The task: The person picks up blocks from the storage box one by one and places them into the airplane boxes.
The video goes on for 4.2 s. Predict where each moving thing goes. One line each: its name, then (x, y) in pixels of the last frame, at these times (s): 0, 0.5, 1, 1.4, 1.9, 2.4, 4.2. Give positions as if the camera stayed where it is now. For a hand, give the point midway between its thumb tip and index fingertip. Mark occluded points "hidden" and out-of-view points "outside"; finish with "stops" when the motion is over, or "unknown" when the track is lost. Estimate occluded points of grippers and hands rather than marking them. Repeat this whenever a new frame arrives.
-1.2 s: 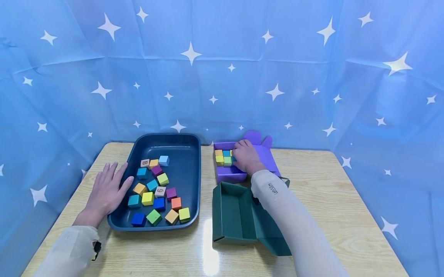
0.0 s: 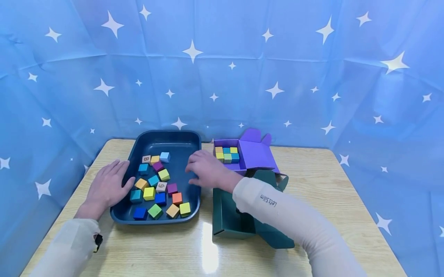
yellow block: (185, 209) (185, 209) (184, 209) (184, 209) (183, 206) (184, 195) (221, 160)
right hand: (193, 178) (186, 202) (188, 207) (188, 208) (188, 207) (188, 196) (228, 162)

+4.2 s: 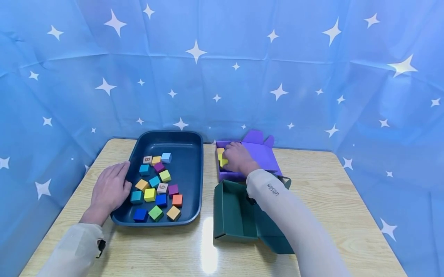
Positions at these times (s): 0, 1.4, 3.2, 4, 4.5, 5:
light orange block: (173, 213) (173, 213) (173, 213) (172, 201) (194, 167) (225, 155)
right hand: (230, 164) (226, 161) (176, 214) (176, 203) (199, 168) (232, 157)

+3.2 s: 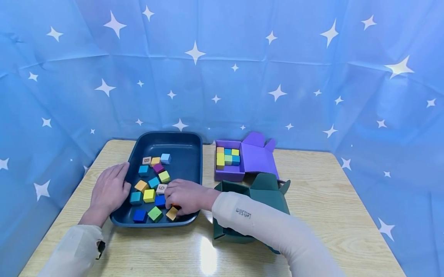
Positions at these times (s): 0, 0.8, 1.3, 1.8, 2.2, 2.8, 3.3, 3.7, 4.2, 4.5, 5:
light orange block: (172, 213) (171, 201) (193, 167) (224, 155) (228, 160) stops
right hand: (176, 214) (176, 203) (199, 169) (231, 157) (235, 163) (236, 164) (233, 162) (210, 161) (185, 193) (181, 199) (183, 204)

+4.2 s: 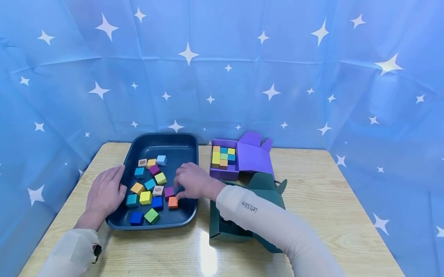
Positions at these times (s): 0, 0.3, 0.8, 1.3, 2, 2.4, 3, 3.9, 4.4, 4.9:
red-orange block: (173, 202) (172, 203) (172, 202) (171, 201) (195, 169) (222, 157) (231, 160) stops
right hand: (181, 194) (178, 200) (179, 205) (179, 203) (202, 171) (228, 159) (239, 163) (239, 165) (239, 164) (214, 159)

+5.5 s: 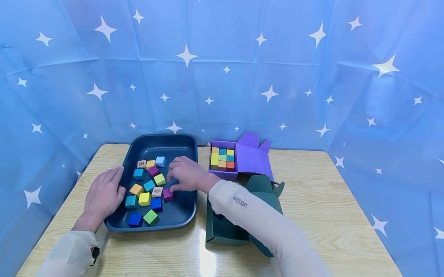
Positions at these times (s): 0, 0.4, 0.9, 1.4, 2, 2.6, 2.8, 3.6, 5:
purple block: (168, 195) (167, 193) (167, 194) (169, 187) (186, 170) (215, 154) (217, 159) (214, 165) hidden
right hand: (174, 187) (172, 194) (173, 195) (174, 187) (191, 170) (221, 156) (223, 160) (220, 167) (205, 163)

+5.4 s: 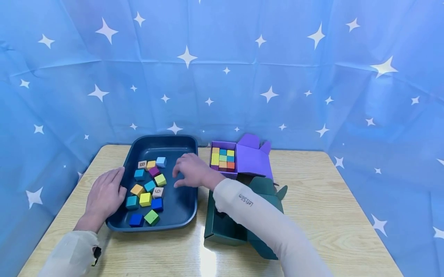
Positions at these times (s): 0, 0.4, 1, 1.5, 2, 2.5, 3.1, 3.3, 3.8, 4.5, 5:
dark blue block: (157, 204) (157, 204) (156, 204) (157, 204) (156, 201) (162, 190) (205, 159) (214, 157) (224, 164) (222, 167) (221, 167)
right hand: (178, 182) (162, 200) (159, 206) (159, 207) (159, 202) (164, 190) (208, 159) (217, 157) (227, 164) (226, 167) (226, 168)

